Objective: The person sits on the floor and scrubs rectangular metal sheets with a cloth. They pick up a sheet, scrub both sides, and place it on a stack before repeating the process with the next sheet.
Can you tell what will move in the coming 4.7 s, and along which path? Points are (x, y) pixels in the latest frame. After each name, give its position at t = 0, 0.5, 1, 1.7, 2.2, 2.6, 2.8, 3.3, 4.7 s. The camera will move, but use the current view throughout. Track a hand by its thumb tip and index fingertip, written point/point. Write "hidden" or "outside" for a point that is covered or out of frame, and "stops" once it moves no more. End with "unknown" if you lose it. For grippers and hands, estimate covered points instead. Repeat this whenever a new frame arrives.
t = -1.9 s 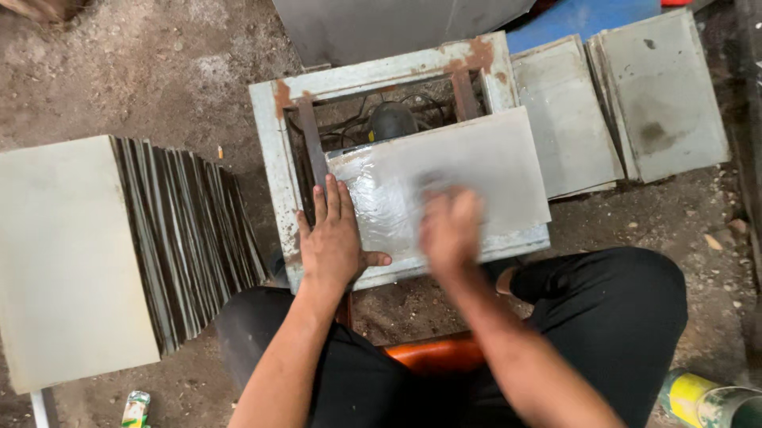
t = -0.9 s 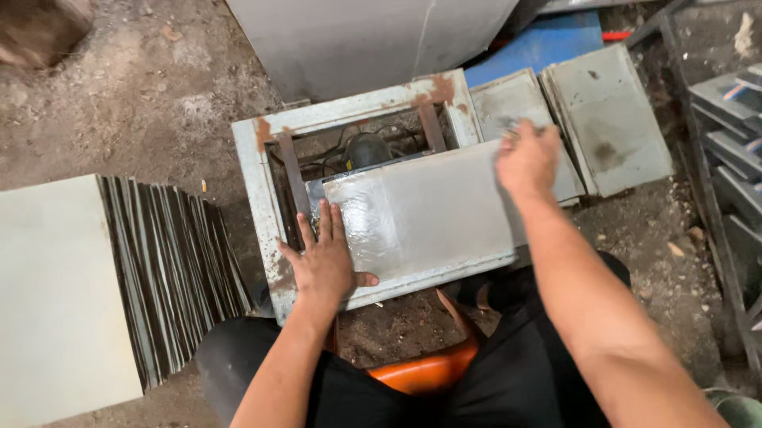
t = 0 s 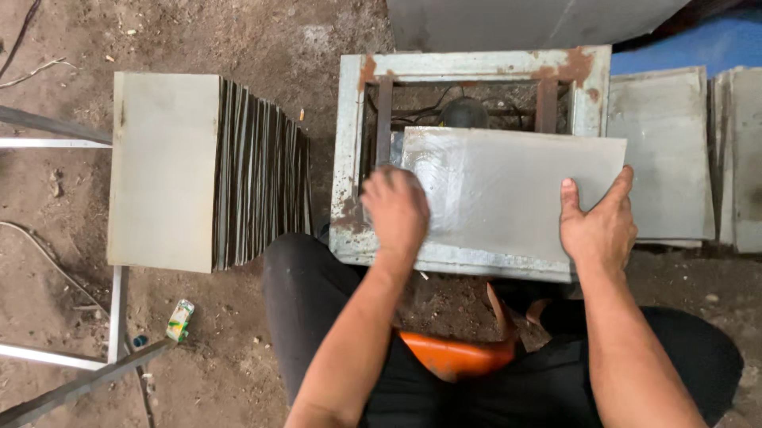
rectangular metal sheet: (510, 196) (515, 198) (522, 200) (509, 191) (512, 189) (511, 192) (504, 188) (503, 190) (184, 181)
gray scrubbing cloth: (383, 190) (392, 164) (394, 148) (525, 169) (489, 205) (380, 189) (533, 163) (521, 146) (445, 222)
left hand: (422, 190)/(412, 183) (435, 151)/(426, 141) (439, 125)/(433, 115) (569, 179)/(567, 158) (505, 221)/(499, 208) (415, 197)/(410, 187) (557, 184)/(562, 167) (531, 167)/(526, 156) (204, 272)/(220, 285)
right hand: (567, 184)/(638, 167) (569, 193)/(637, 172) (572, 193)/(641, 174) (574, 188)/(639, 171) (571, 185)/(636, 170) (573, 181)/(633, 166) (585, 185)/(630, 170) (585, 188)/(619, 180) (221, 97)/(202, 63)

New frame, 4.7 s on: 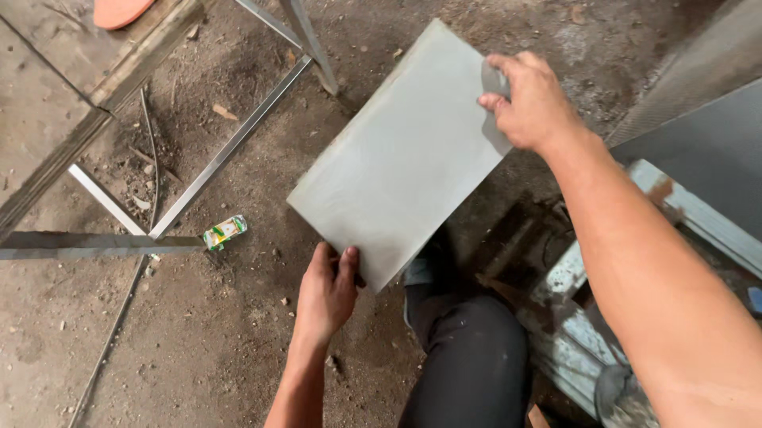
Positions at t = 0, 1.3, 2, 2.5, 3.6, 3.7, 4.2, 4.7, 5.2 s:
rectangular metal sheet: (402, 155) (394, 128) stops
stained rectangular metal sheet: outside outside outside outside (629, 363) (627, 360) (625, 368) (628, 374) (630, 372)
gray scrubbing cloth: (625, 398) (625, 398) (625, 398) (625, 398) (592, 296) (670, 392) (697, 346) (671, 281) (611, 266)
left hand: (354, 248)/(351, 264) outside (717, 397)/(722, 355) outside/(721, 340) (601, 332)/(612, 315) outside/(699, 410) (679, 370)/(721, 346) (664, 308)/(690, 291) (604, 287)/(627, 279)
right hand: (487, 102)/(495, 61) outside outside outside (705, 422)/outside (702, 422)/outside (698, 425)/outside (705, 426)/outside (707, 425)/outside

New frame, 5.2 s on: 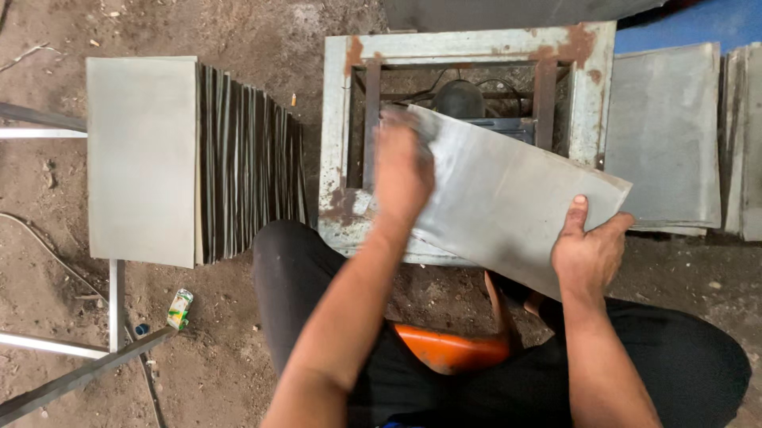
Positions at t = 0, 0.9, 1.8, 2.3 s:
gray scrubbing cloth: (411, 131) (396, 177) (568, 187) (532, 171)
left hand: (417, 151)/(425, 132) (401, 199)/(393, 165) (558, 220)/(570, 187) (534, 210)/(540, 177)
right hand: (577, 200)/(610, 214) (580, 195)/(624, 203) (582, 206)/(613, 214) (577, 199)/(604, 217)

